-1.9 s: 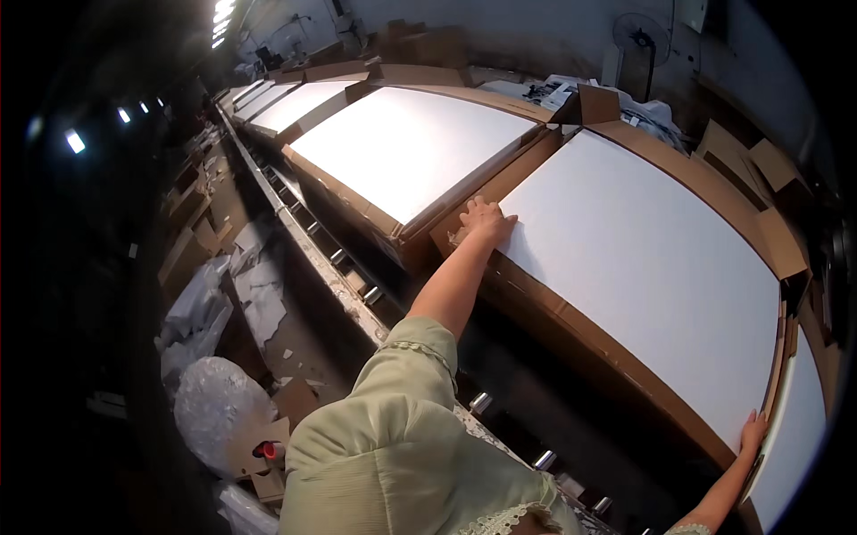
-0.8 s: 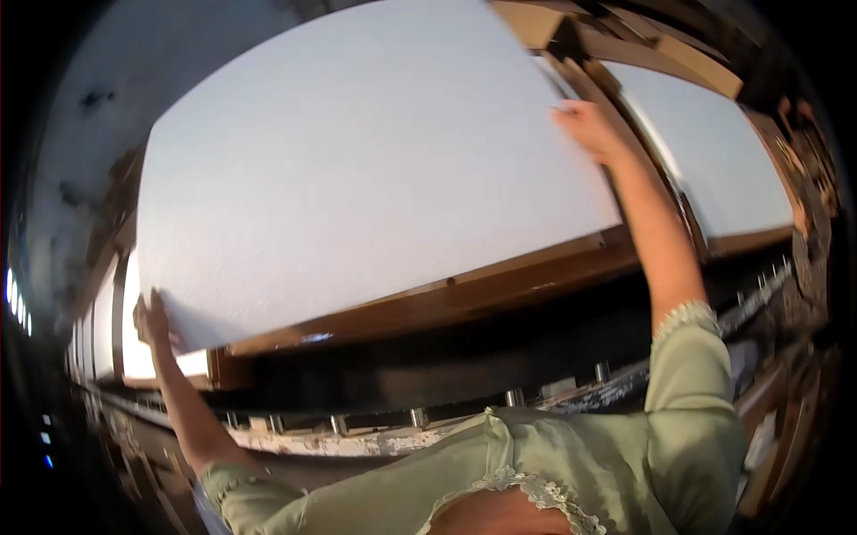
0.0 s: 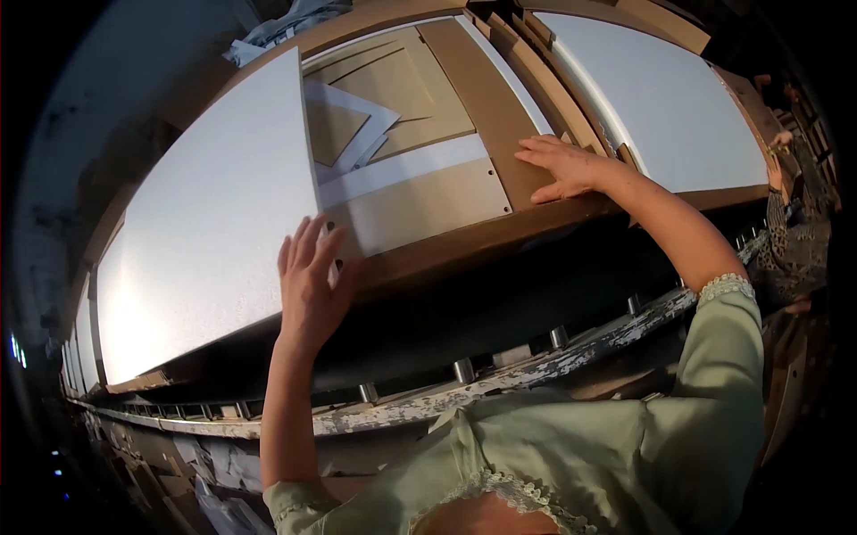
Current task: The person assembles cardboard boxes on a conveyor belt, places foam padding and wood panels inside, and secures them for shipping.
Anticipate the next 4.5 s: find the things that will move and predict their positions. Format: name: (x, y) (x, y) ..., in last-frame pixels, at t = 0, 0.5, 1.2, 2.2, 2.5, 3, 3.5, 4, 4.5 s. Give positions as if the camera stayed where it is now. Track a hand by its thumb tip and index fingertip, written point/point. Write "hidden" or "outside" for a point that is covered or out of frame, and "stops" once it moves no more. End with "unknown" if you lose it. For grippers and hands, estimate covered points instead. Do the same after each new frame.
large white foam sheet: (214, 227) (230, 223) (230, 223) (230, 223) (230, 223) (230, 223) (230, 223) (230, 223) (139, 302)
long narrow cardboard box: (485, 107) (456, 117) (463, 109) (403, 97) (392, 130) (388, 139) (369, 138) stops
left hand: (350, 261)/(341, 226) (413, 170)/(388, 148) (387, 179)/(367, 159) (330, 202)/(314, 183) (326, 207)/(306, 194) (343, 209)/(326, 185) (277, 257)/(251, 237) (263, 284)/(242, 255) (209, 349)/(195, 309)
right hand: (540, 195)/(520, 152) (502, 225)/(462, 175) (500, 145)/(502, 129) (387, 53)/(381, 43) (385, 160)/(397, 152) (394, 217)/(396, 213) (308, 244)/(299, 219) (296, 267)/(289, 239) (298, 257)/(291, 229)

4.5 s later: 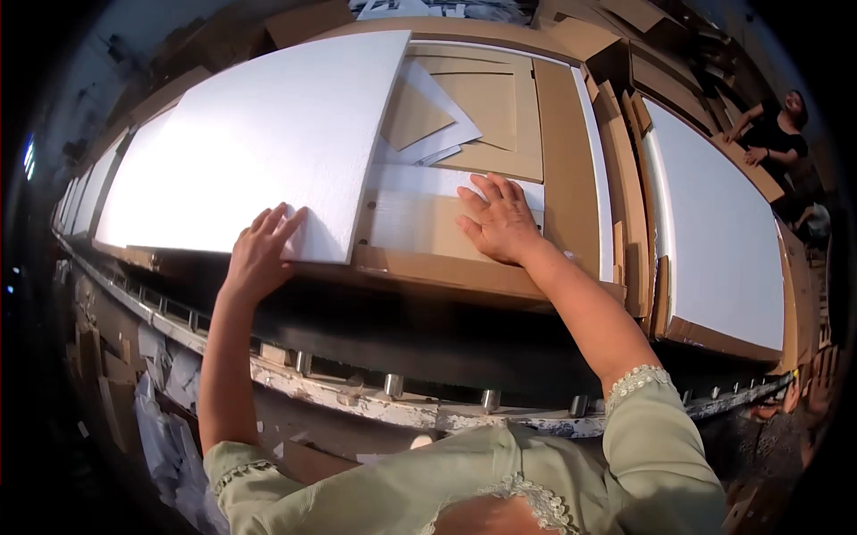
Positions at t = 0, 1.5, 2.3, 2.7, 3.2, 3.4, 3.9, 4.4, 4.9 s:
large white foam sheet: (261, 154) (206, 120) (205, 129) (205, 129) (205, 129) (200, 118) (235, 113) (354, 136) (331, 135)
white paper sheets with thin wood board: (422, 118) (357, 105) (367, 112) (376, 102) (377, 101) (388, 101) (383, 91) hidden hidden
left hand: (288, 262)/(302, 208) (207, 206)/(213, 178) (324, 212)/(335, 177) (321, 212)/(334, 176) (293, 202)/(309, 164) (220, 204)/(233, 157) (249, 207)/(256, 183) (317, 281)/(300, 254) (307, 274)/(285, 246)
right hand: (465, 223)/(466, 191) (353, 164)/(342, 153) (386, 163)/(380, 130) (394, 139)/(395, 122) (400, 149)/(398, 123) (413, 149)/(423, 124) (346, 99)/(347, 121) (603, 183)/(601, 180) (573, 163)/(571, 160)

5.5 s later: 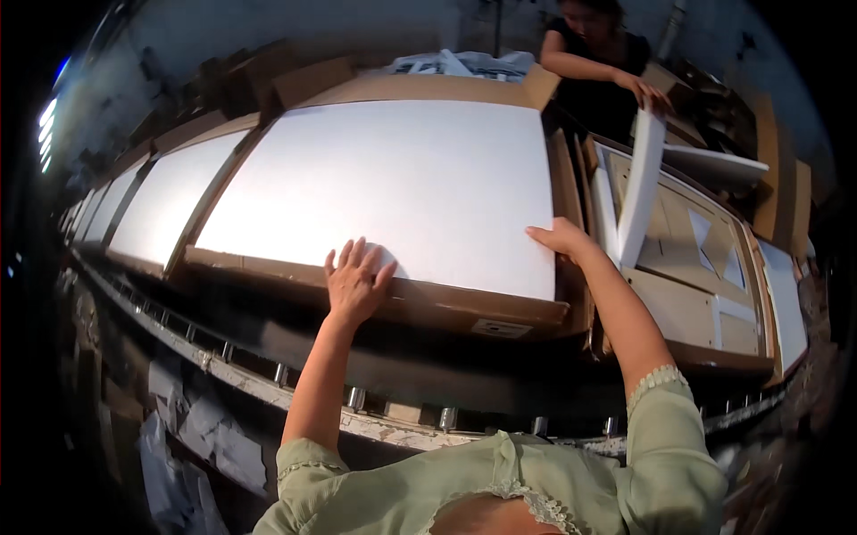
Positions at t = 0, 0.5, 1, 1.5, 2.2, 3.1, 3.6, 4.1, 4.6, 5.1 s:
large white foam sheet: (395, 187) (429, 173) (443, 171) stops
long narrow cardboard box: (754, 288) (754, 288) (754, 288) (754, 288) (754, 288) (748, 308) (769, 297) (763, 226) (754, 223) (776, 274)
left hand: (392, 268)/(379, 246) (366, 254)/(356, 241) (608, 374)/(612, 365) (686, 330)/(676, 322) (694, 360)/(697, 348) (707, 317)/(703, 296) (699, 315)/(693, 294) (695, 308)/(691, 287) (691, 308)/(683, 288) (679, 306)/(674, 285)
right hand: (534, 237)/(547, 239) (503, 250)/(513, 227) (732, 385)/(736, 378) (758, 350)/(760, 341) (739, 370)/(735, 332) (721, 367)/(724, 339) (783, 305)/(783, 297) (797, 245)/(796, 238) (794, 230)/(792, 224) (804, 289)/(800, 280)

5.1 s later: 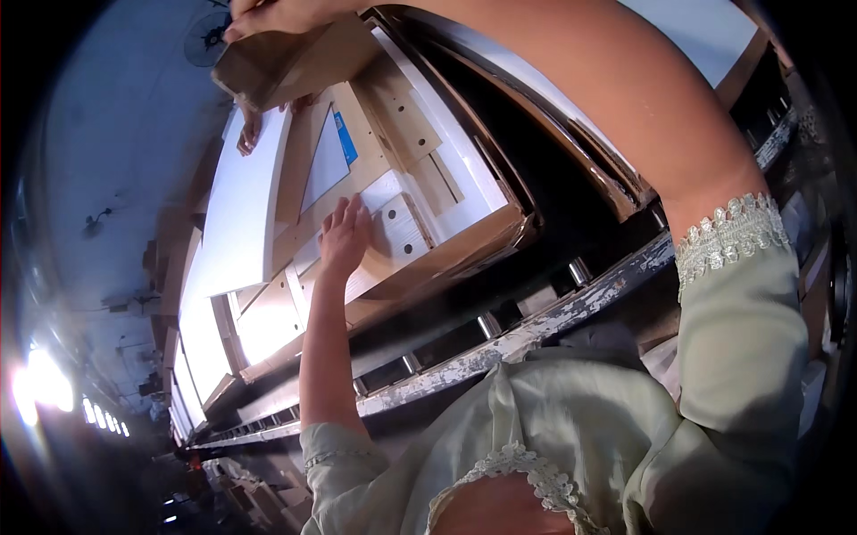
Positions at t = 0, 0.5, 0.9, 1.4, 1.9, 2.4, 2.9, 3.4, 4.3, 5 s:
long narrow cardboard box: (301, 60) (316, 195) (338, 173) (355, 171) (322, 210) stops
left hand: (362, 215)/(350, 198) (343, 274)/(319, 255) (339, 281)/(316, 263) (334, 286)/(312, 270) (332, 281)/(312, 263) (323, 292)/(303, 276) (274, 286)/(262, 289) (284, 295)/(272, 289) (313, 252)/(309, 238) (326, 275)/(315, 262)
right hand: (240, 35)/(257, 22) (418, 210)/(411, 194) (432, 243)/(425, 232) (386, 226)/(377, 197) (407, 225)/(382, 184) (395, 237)/(383, 208) (381, 248)/(367, 225) (377, 255)/(365, 231) stops

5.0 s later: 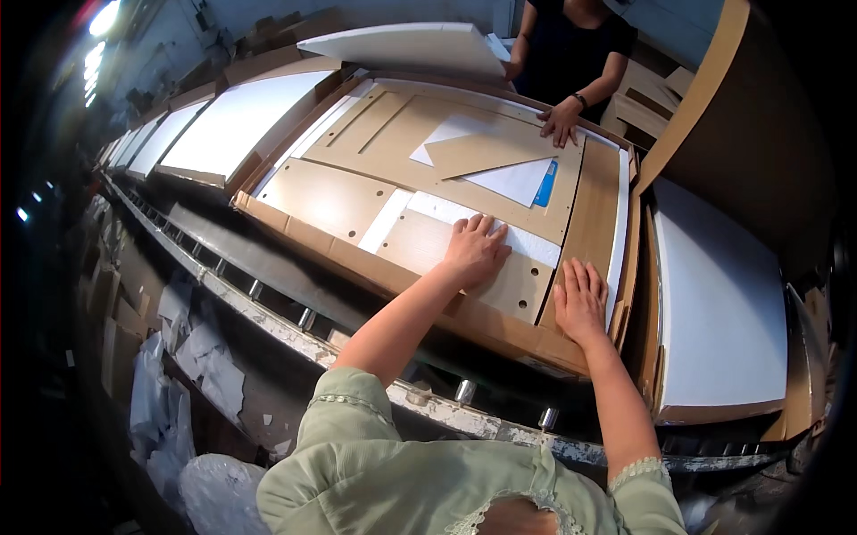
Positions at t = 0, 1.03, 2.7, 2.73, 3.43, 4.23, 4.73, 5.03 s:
left hand: (507, 250)/(503, 226) (518, 242)/(501, 213) (362, 198)/(366, 184) (365, 202)/(370, 189) (343, 202)/(348, 187) (329, 234)/(335, 204) (314, 217)/(314, 199) (308, 210)/(307, 190)
right hand: (559, 290)/(570, 265) (535, 281)/(546, 257) (430, 235)/(440, 213) (423, 237)/(434, 214) (394, 248)/(405, 220) (399, 274)/(421, 239) (390, 254)/(403, 230) (398, 217)/(413, 200)

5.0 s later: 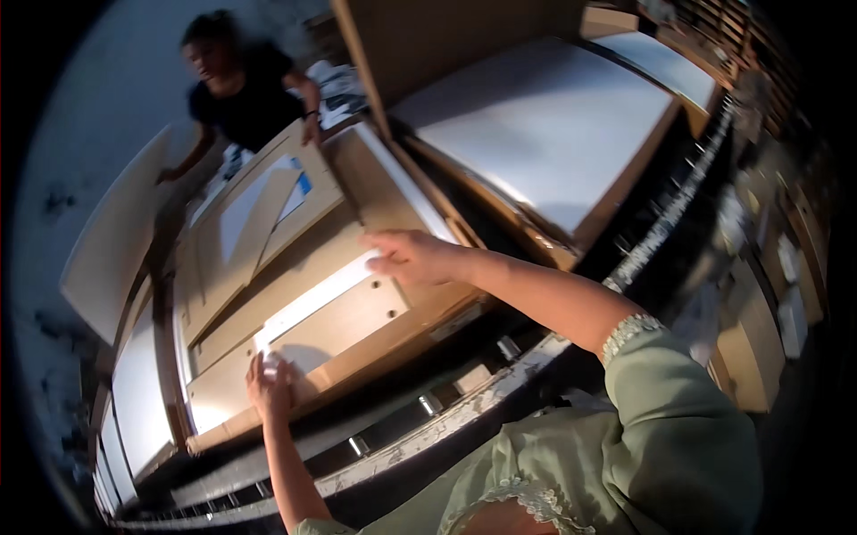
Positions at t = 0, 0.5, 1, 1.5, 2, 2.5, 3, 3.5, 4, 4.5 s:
large white foam sheet: (536, 127) (536, 127) (533, 125) (517, 136) (473, 146) (464, 133) (460, 136) (455, 153) (408, 97) (462, 194)
left hand: (281, 364)/(260, 353) (474, 296)/(462, 279) (517, 228)/(472, 225) (504, 254)/(463, 249) (500, 256)/(456, 281) (489, 246)/(453, 259) (432, 251)/(420, 283) (392, 252)/(361, 282) (271, 179)/(254, 206) (345, 437)/(322, 460)
right hand: (372, 270)/(362, 248) (643, 216)/(641, 202) (680, 191)/(677, 183) (647, 95)/(648, 89) (608, 87)/(607, 76) (603, 74)/(601, 73) (601, 74)/(603, 78) (606, 73)/(599, 75) (580, 17)/(570, 18) (594, 68)/(580, 66)

